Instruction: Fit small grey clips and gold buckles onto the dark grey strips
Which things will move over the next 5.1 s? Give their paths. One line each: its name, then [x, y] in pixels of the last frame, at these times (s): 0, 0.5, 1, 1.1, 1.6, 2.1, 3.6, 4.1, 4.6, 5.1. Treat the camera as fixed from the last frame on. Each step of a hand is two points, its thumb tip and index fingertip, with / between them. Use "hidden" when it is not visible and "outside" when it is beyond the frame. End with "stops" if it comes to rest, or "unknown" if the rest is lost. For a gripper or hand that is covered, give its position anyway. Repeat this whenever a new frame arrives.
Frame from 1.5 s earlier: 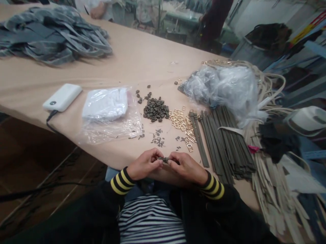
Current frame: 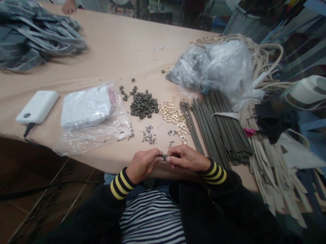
dark grey strip with gold buckle: [165, 156] [165, 155] [162, 160] [162, 158] [164, 153] [166, 155] [200, 131] stops
dark grey strip: hidden hidden hidden hidden hidden hidden [201, 110] [199, 105] [154, 151] [152, 154]
left hand: [161, 159]/[162, 159] [164, 160]/[170, 154] [159, 165]/[164, 161] [160, 163]/[164, 159] [161, 157]/[165, 152] [163, 157]/[164, 151] [159, 139]/[162, 138] [157, 137]/[158, 135] [148, 140]/[151, 146] [150, 142]/[148, 145]
right hand: [166, 160]/[171, 165] [169, 158]/[172, 164] [168, 161]/[172, 164] [168, 159]/[172, 162] [167, 156]/[168, 154] [169, 159]/[172, 156] [201, 111]/[200, 113] [203, 106]/[202, 108] [156, 155]/[158, 155] [149, 154]/[153, 155]

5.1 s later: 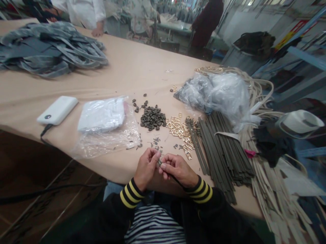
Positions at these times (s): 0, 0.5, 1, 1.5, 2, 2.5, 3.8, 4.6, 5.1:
dark grey strip: [162, 165] [164, 163] [167, 160] [165, 161] [165, 161] [164, 162] [171, 151] [168, 156] [170, 158]
small grey clip: hidden hidden hidden hidden hidden hidden [156, 131] [162, 151] [164, 154]
left hand: [160, 153]/[158, 156] [161, 161]/[164, 164] [151, 155]/[155, 157] [160, 154]/[157, 163] [157, 152]/[159, 156] [156, 154]/[157, 153] [158, 132]/[156, 136] [160, 151]/[160, 148] [164, 156]/[164, 152]
right hand: [160, 165]/[162, 166] [161, 165]/[163, 165] [168, 163]/[170, 164] [166, 164]/[168, 165] [167, 165]/[167, 166] [168, 166]/[168, 167] [170, 152]/[172, 156] [170, 159]/[173, 162] [172, 158]/[174, 162]

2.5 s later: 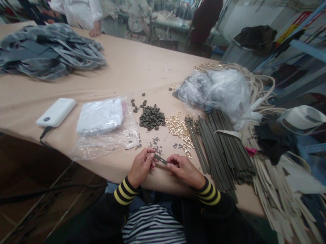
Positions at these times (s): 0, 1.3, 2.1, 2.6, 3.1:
dark grey strip: [164, 161] [170, 150] [167, 155] stops
small grey clip: hidden [155, 131] [160, 151] [163, 153] [167, 156]
left hand: [155, 154]/[156, 153] [156, 131]/[155, 136] [159, 150]/[159, 148] [163, 155]/[163, 152] [170, 155]/[168, 157]
right hand: [167, 166]/[167, 167] [169, 151]/[171, 155] [169, 158]/[172, 162] [171, 158]/[173, 162] [167, 159]/[168, 155]

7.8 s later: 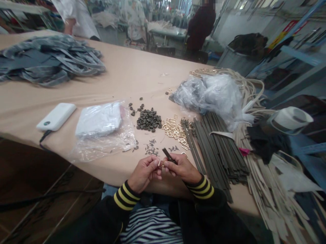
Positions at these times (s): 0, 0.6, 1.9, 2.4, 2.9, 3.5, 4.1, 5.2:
dark grey strip: [170, 157] [169, 158] [169, 167] [165, 170] [161, 169] [161, 166] [160, 165] [158, 163]
gold buckle: [160, 165] [165, 165] [161, 165] [168, 171] [164, 172] [165, 170] [166, 172] [165, 168]
left hand: [162, 161]/[160, 166] [165, 164]/[160, 162] [160, 163]/[159, 160] [165, 169]/[163, 167] [167, 169]/[161, 168] [165, 167]/[163, 169] [161, 161]/[159, 165] [162, 160]/[159, 163]
right hand: [163, 163]/[165, 167] [161, 164]/[163, 165] [170, 168]/[172, 174] [166, 170]/[168, 173] [165, 173]/[163, 170] [169, 172]/[165, 174] [169, 173]/[163, 174] [167, 168]/[166, 165]

